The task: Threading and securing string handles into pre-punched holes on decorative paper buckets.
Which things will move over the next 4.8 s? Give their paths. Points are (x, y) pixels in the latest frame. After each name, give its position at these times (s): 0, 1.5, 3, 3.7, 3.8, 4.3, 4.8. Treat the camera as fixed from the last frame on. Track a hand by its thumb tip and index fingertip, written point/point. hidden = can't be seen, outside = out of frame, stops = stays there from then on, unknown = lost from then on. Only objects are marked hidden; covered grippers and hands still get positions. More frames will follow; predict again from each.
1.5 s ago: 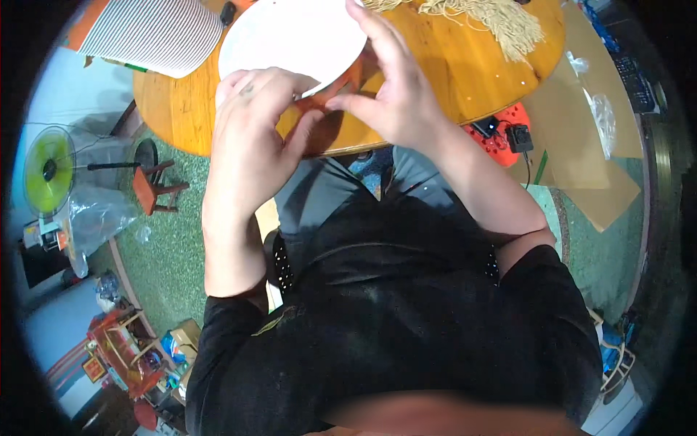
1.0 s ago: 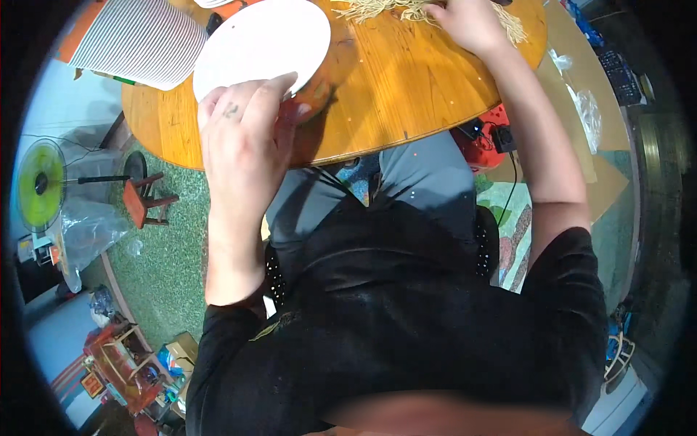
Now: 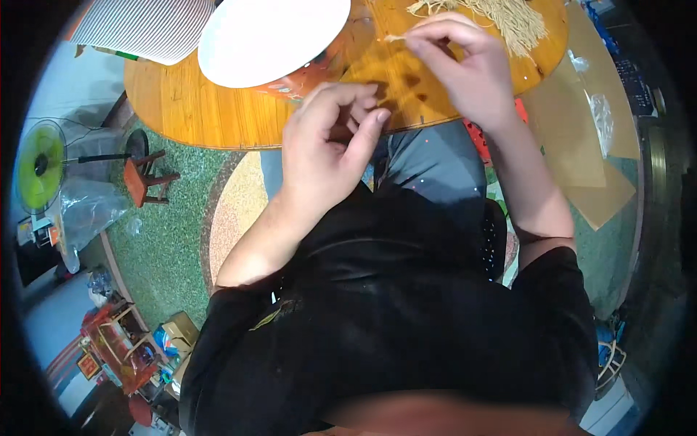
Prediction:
orange paper bucket with white interior: (282, 41) (282, 41) (282, 41) (282, 41) (282, 41) (300, 66) (299, 75)
beige string: (401, 38) (385, 87) (387, 199) (370, 146) (368, 146) (355, 90) (349, 103)
left hand: (377, 114)/(369, 91) (321, 228)/(310, 205) (340, 151)/(337, 129) (325, 134)/(330, 136) (324, 133)/(326, 135) (296, 97)/(302, 54) (321, 118)/(342, 82)
right hand: (416, 41)/(413, 36) outside (351, 145)/(343, 150) (347, 150)/(347, 145) (345, 147)/(346, 143) (350, 94)/(350, 89) (356, 110)/(354, 105)

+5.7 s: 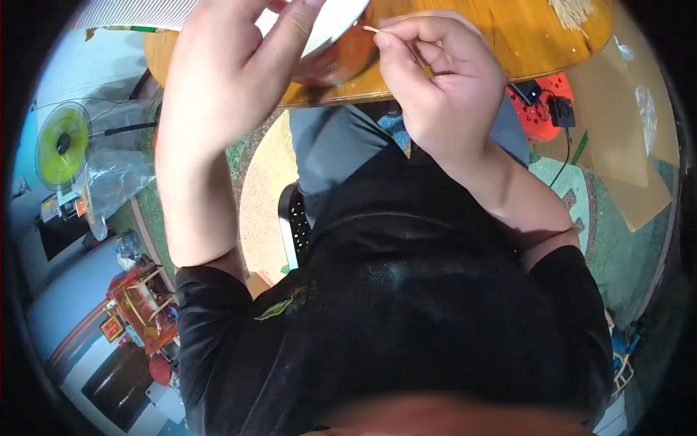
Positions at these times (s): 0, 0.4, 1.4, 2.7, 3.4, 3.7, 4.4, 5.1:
orange paper bucket with white interior: (325, 31) (321, 40) (309, 40) (311, 33) (317, 33) (323, 29) (318, 43) (283, 49)
beige string: (408, 50) (389, 40) (349, 30) (346, 22) (346, 27) (352, 14) (339, 8) (344, 21)
left hand: outside (345, 18)/(354, 9) (309, 23)/(312, 3) (323, 31)/(326, 14) (329, 35)/(333, 32) (328, 24)/(328, 24) (334, 12)/(333, 19) (327, 34)/(314, 7)
right hand: (384, 47)/(387, 33) (381, 40)/(394, 39) (364, 51)/(367, 44) (370, 13)/outside outside (419, 13)/outside (347, 36)/(344, 18) (364, 14)/(350, 28)

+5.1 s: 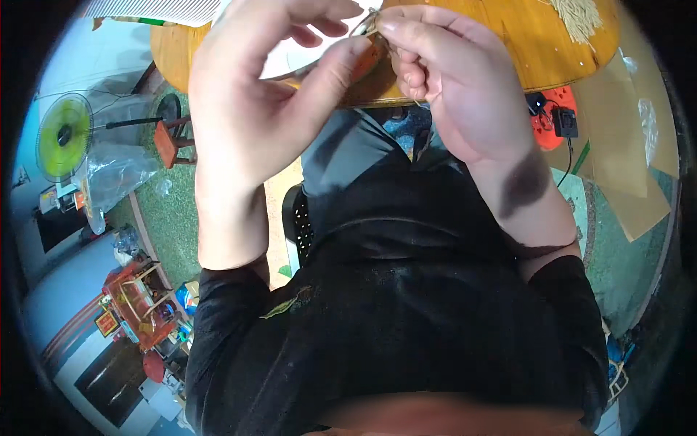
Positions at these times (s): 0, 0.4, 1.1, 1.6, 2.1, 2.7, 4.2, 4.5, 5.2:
orange paper bucket with white interior: (310, 46) (310, 45) (316, 24) (304, 21) (314, 35) (315, 38) (320, 30) (332, 26) (337, 41)
beige string: (374, 24) (373, 24) (355, 26) (342, 32) (342, 53) (342, 66) (383, 43) (364, 47) (370, 46)
left hand: (357, 35)/(349, 7) (362, 36)/(361, 24) (335, 36)/(326, 34) (314, 65)/(316, 54) (323, 95)/(319, 87) (300, 103)/(288, 89) (351, 69)/(356, 52) (341, 45)/(344, 28) (350, 31)/(353, 8)
right hand: (392, 19)/(375, 31) (391, 25)/(372, 32) (392, 25)/(395, 7) outside (369, 20)/(371, 17) (366, 32)/(372, 29) (398, 10)/outside (362, 64)/(368, 37) (375, 72)/(385, 67)

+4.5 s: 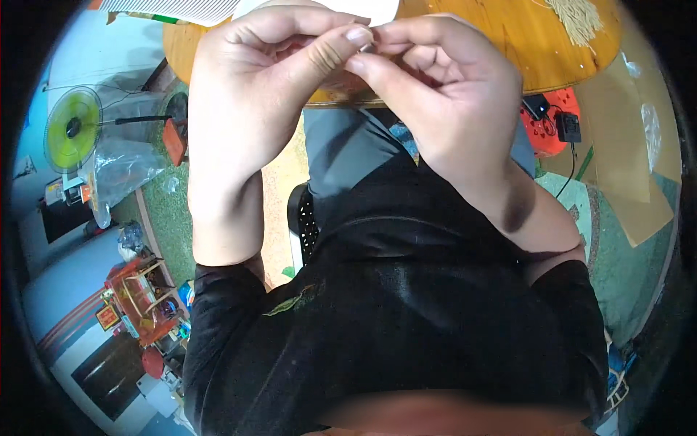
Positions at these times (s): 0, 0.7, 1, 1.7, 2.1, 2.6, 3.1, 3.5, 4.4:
orange paper bucket with white interior: (338, 27) (341, 41) (346, 36) (339, 31) (339, 30) (332, 31) (342, 40) (341, 42) (333, 39)
beige string: (367, 47) (372, 46) (370, 26) (358, 24) (353, 16) (356, 15) (367, 17) (369, 21) (364, 26)
left hand: (346, 45)/(348, 29) (354, 32)/(357, 11) (347, 25)/outside (338, 4)/outside (278, 13)/outside (329, 32)/outside (345, 33)/(344, 21) (340, 43)/(343, 27) (344, 18)/(342, 5)
right hand: (365, 63)/(371, 38) (377, 70)/(385, 65) (371, 66)/(378, 58) (377, 42)/(364, 33) (374, 33)/(365, 24) (365, 25)/(368, 22) (371, 21)/(387, 15) (376, 21)/(387, 19) (373, 36)/(406, 18)

